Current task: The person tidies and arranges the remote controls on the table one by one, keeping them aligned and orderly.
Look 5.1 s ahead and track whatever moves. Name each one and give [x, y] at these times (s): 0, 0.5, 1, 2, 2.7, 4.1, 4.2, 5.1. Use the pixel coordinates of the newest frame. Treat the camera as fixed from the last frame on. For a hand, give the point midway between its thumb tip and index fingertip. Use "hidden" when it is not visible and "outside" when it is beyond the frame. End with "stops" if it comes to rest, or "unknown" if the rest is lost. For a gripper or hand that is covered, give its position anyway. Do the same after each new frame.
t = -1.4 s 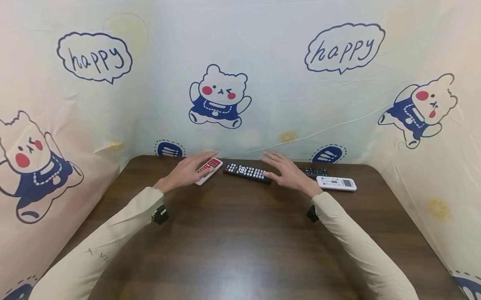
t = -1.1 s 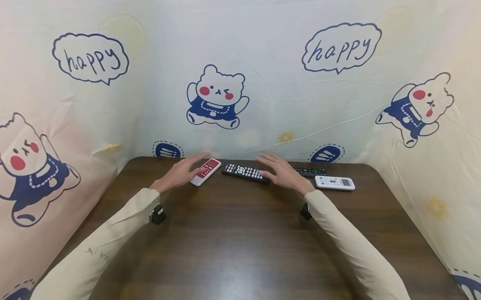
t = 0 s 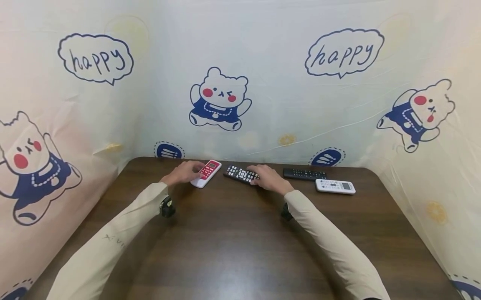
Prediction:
black remote with white buttons: [246, 176] [247, 183] [246, 192] [246, 200] [240, 214] stops
right hand: [242, 175] [242, 180] [243, 187] [245, 197] [237, 208] [238, 210] [238, 210] [238, 205]

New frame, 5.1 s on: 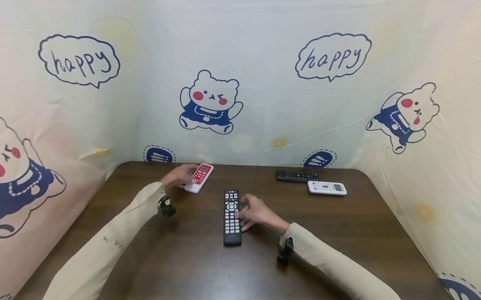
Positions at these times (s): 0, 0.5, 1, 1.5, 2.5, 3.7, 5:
black remote with white buttons: [232, 217] [230, 209] stops
slim black remote: [297, 177] [297, 177] [297, 177] [297, 177] [297, 177] [293, 166] [270, 185]
right hand: [230, 209] [229, 202] [234, 194] [253, 180] [291, 169] [290, 164] [268, 171]

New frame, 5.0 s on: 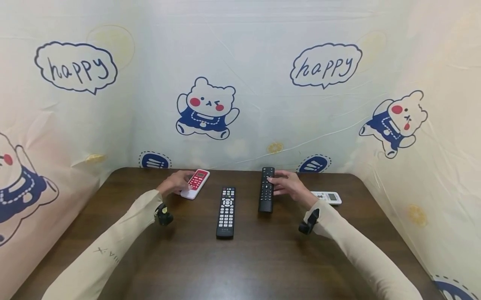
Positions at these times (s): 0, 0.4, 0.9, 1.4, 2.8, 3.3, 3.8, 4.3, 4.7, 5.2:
slim black remote: [267, 189] [262, 194] [254, 201] [249, 207] stops
right hand: [264, 176] [260, 179] [252, 186] [246, 190] [245, 193] [247, 192] [249, 192] [256, 193] [264, 191] [276, 188]

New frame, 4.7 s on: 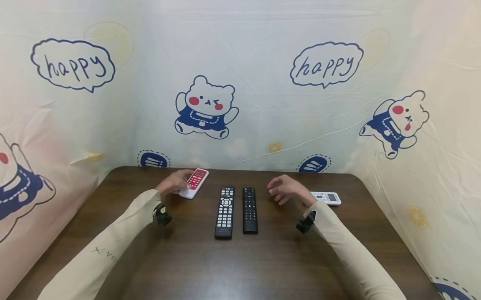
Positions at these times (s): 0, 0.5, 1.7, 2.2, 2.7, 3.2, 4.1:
white remote with display: [322, 197] [322, 197] [320, 198] [317, 196] [313, 193] [300, 191] [280, 193]
right hand: [263, 191] [275, 188] [316, 194] [317, 193] [316, 191] [300, 184] [277, 185]

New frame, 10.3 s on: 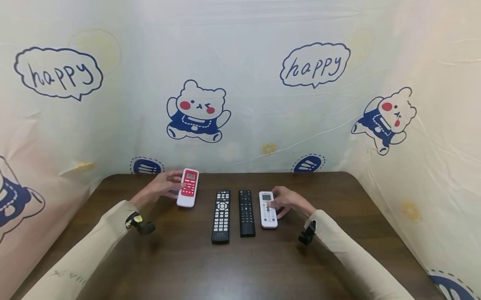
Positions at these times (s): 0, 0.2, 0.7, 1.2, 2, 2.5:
red and white remote: [188, 187] [186, 192] [189, 199] [189, 205] [194, 211] [194, 214]
left hand: [175, 179] [175, 181] [177, 187] [177, 194] [181, 201] [182, 205]

